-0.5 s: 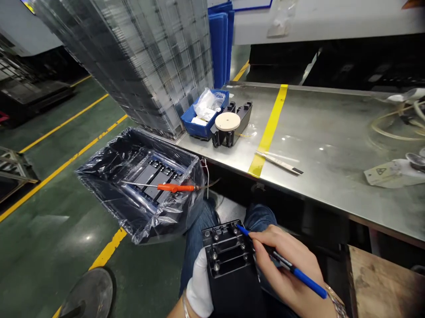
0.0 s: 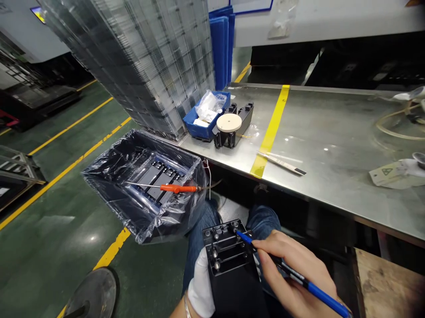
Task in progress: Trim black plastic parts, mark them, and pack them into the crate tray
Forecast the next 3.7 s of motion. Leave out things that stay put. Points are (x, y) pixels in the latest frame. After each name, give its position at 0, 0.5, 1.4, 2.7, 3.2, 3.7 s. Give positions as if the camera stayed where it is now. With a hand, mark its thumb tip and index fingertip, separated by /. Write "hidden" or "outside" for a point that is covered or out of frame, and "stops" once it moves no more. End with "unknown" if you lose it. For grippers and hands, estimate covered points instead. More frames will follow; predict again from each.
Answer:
black plastic part with metal inserts: hidden hidden (236, 275) hidden hidden (217, 272)
blue marker pen: (292, 274) (279, 276) (270, 281) (275, 283) (284, 274) (307, 285)
right hand: (263, 253)/(255, 250) (250, 256)/(241, 256) (244, 262)/(235, 260) (254, 265)/(245, 266) (260, 255)/(253, 254) (280, 262)/(270, 253)

